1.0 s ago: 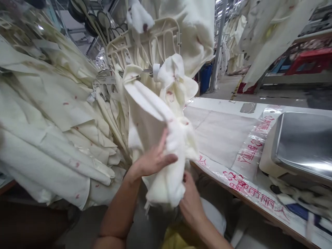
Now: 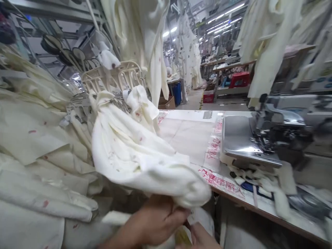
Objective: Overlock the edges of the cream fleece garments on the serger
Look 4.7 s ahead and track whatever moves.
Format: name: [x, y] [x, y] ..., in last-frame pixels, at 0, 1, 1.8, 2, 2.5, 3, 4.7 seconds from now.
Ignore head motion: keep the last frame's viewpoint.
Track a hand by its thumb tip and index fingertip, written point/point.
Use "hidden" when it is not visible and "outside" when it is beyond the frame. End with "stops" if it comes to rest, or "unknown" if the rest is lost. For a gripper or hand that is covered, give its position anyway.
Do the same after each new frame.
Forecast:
cream fleece garment: [143, 156] [160, 138] [172, 147] [171, 146] [168, 147] [174, 148] [159, 143]
left hand: [183, 215]/[187, 210] [236, 135]/[238, 122] [256, 148]/[260, 151] [254, 147]/[260, 151] [265, 186]/[279, 175] [281, 190]/[302, 190] [242, 118]/[240, 118]
right hand: [174, 240]/[170, 210] [295, 161]/[290, 160] [291, 156]/[288, 157] [299, 155]/[292, 156] [271, 183]/[264, 172] [291, 194]/[285, 205] [299, 173]/[296, 164]

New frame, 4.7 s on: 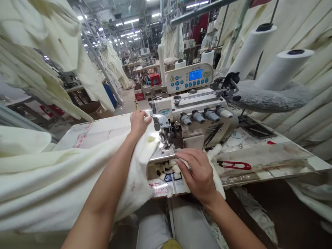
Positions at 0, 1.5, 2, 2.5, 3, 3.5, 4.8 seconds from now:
cream fleece garment: [73, 183] outside hidden hidden hidden hidden hidden
cream fleece garment: hidden hidden outside [48, 218] [48, 198] [70, 185] [89, 173]

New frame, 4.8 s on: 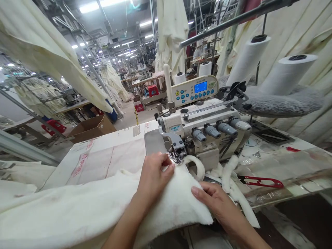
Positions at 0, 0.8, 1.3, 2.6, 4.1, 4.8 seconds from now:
cream fleece garment: [93, 211] [78, 234] [72, 244] [48, 232] hidden hidden
left hand: [171, 165]/[171, 169] [184, 204]/[192, 203] [195, 219]/[200, 213] [136, 152]/[131, 143] outside unknown
right hand: [193, 187]/[192, 199] [192, 208]/[191, 210] [208, 205]/[197, 196] [191, 201]/[185, 200] outside outside/[122, 215]

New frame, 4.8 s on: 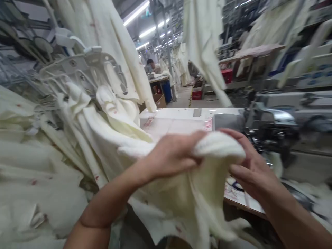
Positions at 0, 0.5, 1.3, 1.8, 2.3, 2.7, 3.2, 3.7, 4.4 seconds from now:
cream fleece garment: [156, 176] [172, 161] [169, 146] [173, 147] [173, 145] [175, 144] [175, 148] [175, 152] [178, 147]
right hand: [220, 172]/[207, 150] [286, 187]/[267, 181] [281, 154]/[282, 158] [293, 163]/[301, 155] [280, 170]/[278, 187] [271, 182]/[261, 174] [289, 195]/[291, 189] [312, 207]/[294, 195] [303, 187]/[291, 176]

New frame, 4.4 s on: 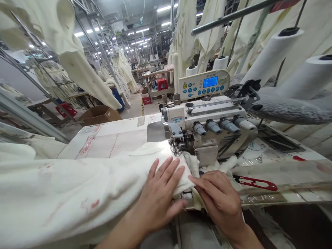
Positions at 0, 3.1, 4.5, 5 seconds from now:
cream fleece garment: hidden outside [58, 220] [66, 203]
left hand: [177, 186]/[181, 163] outside [93, 157]/[97, 155] [177, 169]/[174, 164]
right hand: [198, 181]/[190, 177] outside/[119, 246] [190, 215]/[178, 205] [183, 160]/[180, 158]

